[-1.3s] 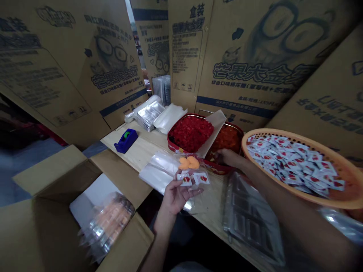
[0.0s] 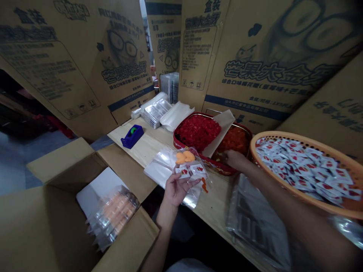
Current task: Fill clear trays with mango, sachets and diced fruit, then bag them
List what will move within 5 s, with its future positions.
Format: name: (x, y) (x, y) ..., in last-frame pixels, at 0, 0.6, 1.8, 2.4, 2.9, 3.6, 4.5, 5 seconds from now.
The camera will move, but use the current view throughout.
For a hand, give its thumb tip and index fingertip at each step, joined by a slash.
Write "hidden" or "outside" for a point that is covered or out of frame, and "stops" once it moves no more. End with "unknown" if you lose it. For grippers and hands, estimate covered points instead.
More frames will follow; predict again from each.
clear compartment tray: (191, 171) (189, 170) (190, 173) (188, 172) (189, 172) (201, 188) (206, 165) (206, 190)
clear plastic tray lid: (258, 221) (258, 221) (258, 221) (258, 221) (258, 221) (258, 221) (258, 221) (287, 242)
orange diced fruit bits: (204, 184) (202, 184) (205, 188) (201, 182) (202, 183) (218, 201) (219, 204) (220, 205)
orange diced fruit bits: hidden hidden (187, 191) (184, 190) (185, 190) (196, 204) stops
red diced fruit bits: hidden hidden hidden hidden (201, 156) (208, 200) (209, 202) (210, 203)
left hand: (182, 174)/(180, 161) (180, 174)/(178, 161) (182, 173)/(185, 164) (178, 173)/(177, 160) (180, 173)/(181, 162) (193, 182)/(199, 177) (217, 158)/(221, 154) (202, 192)/(204, 181)
right hand: (224, 160)/(222, 160) (223, 160)/(222, 157) (189, 181)/(189, 180) (203, 146)/(199, 147) (202, 156)/(200, 157) (250, 184)/(241, 179) (256, 178)/(252, 175) (309, 200)/(288, 209)

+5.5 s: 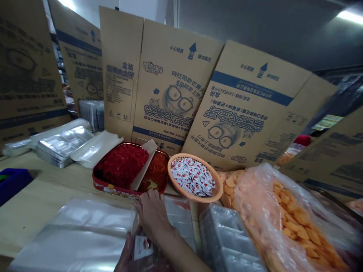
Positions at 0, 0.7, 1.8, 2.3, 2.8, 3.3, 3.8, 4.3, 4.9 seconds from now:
clear compartment tray: (149, 248) (160, 264) (182, 239) (173, 217) (173, 216) (212, 194) (216, 178) (216, 181) (208, 186)
clear plastic tray lid: (154, 238) (163, 256) (180, 237) (172, 219) (172, 218) (212, 194) (216, 178) (216, 182) (208, 186)
clear plastic bag: (79, 238) (79, 238) (79, 238) (79, 238) (110, 218) (152, 213) (168, 253) outside outside
orange diced fruit bits: (156, 260) outside hidden hidden hidden hidden hidden hidden hidden
orange diced fruit bits: outside outside (159, 247) hidden hidden hidden hidden hidden hidden
red diced fruit bits: (145, 265) outside (175, 253) hidden hidden hidden hidden hidden hidden
left hand: (139, 236)/(148, 225) (149, 256)/(151, 225) (143, 201)/(141, 202) (104, 211)/(108, 211) (110, 209)/(121, 204) (144, 198)/(134, 202) (162, 229)/(150, 219) (163, 227)/(151, 221) (160, 212)/(149, 212)
right hand: (135, 204)/(139, 202) (143, 201)/(148, 197) (195, 210)/(186, 204) (186, 204)/(177, 200) (186, 203)/(179, 197) (224, 191)/(221, 183) (238, 173)/(233, 164) (233, 178)/(227, 170) (223, 181)/(219, 174)

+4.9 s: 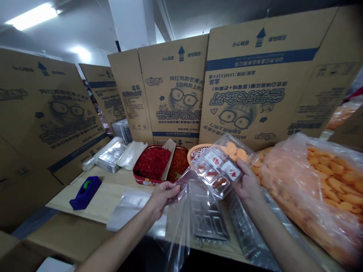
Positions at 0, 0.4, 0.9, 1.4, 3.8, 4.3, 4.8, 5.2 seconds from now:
clear compartment tray: (221, 166) (215, 171) (208, 177) (202, 184) outside hidden hidden hidden
clear plastic tray lid: (221, 166) (215, 171) (208, 177) (202, 184) outside hidden hidden hidden
clear plastic bag: (186, 219) (190, 230) (189, 237) (187, 229) outside hidden hidden hidden
clear compartment tray: (261, 230) (261, 230) (261, 230) (261, 230) (261, 230) (261, 230) (261, 230) (273, 220)
left hand: (181, 187)/(175, 190) (188, 197)/(186, 200) (189, 189)/(194, 201) (189, 187)/(192, 187) outside unknown
right hand: (234, 159)/(230, 154) (224, 162)/(221, 158) (215, 162)/(213, 158) (207, 168)/(204, 163) (208, 207)/(208, 201) (249, 187)/(243, 183) (249, 184)/(248, 188) (259, 181)/(254, 181)

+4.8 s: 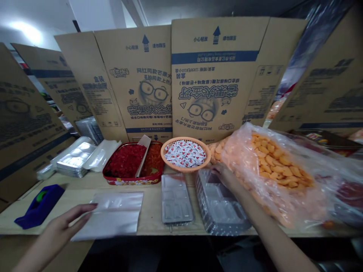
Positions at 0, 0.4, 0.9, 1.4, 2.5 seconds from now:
left hand: (100, 213)/(104, 207) (188, 195)/(187, 190) (208, 173)/(207, 175) (210, 172)/(208, 176) (210, 177)/(205, 181)
right hand: (211, 169)/(210, 172) (217, 166)/(214, 166) (218, 165)/(215, 166) (215, 165)/(210, 165) (216, 162)/(213, 163)

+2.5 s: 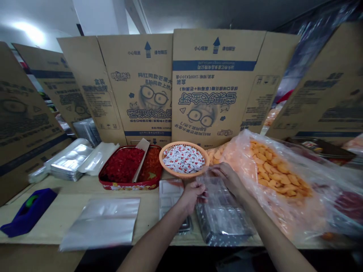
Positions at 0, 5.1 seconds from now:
clear compartment tray: (220, 206) (212, 202)
left hand: (208, 185)/(204, 189) (209, 203)/(210, 192)
right hand: (215, 169)/(211, 170) (276, 193)/(271, 192)

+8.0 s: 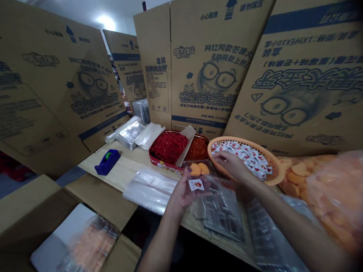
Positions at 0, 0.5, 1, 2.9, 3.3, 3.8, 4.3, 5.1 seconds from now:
clear compartment tray: (204, 189) (198, 185) (199, 182) (158, 167) stops
white and red sachet: (196, 185) (191, 181) (192, 180) (151, 164) stops
white and red sachet: hidden hidden (209, 168) (162, 159) stops
orange mango pieces: (195, 170) (191, 167) (189, 165) (149, 155) stops
orange mango pieces: (204, 168) (198, 165) (196, 163) (156, 152) stops
orange diced fruit bits: hidden hidden hidden hidden hidden (167, 166) (157, 165) (168, 167)
left hand: (186, 168)/(201, 174) (182, 166)/(197, 173) (182, 165)/(196, 168) (144, 155)/(153, 156) stops
right hand: (216, 162)/(213, 162) (236, 165)/(236, 166) (208, 164)/(213, 162) (190, 165)/(190, 163) (177, 158)/(179, 156) (167, 164)/(167, 163) (157, 167)/(157, 167) (188, 168)/(186, 168)

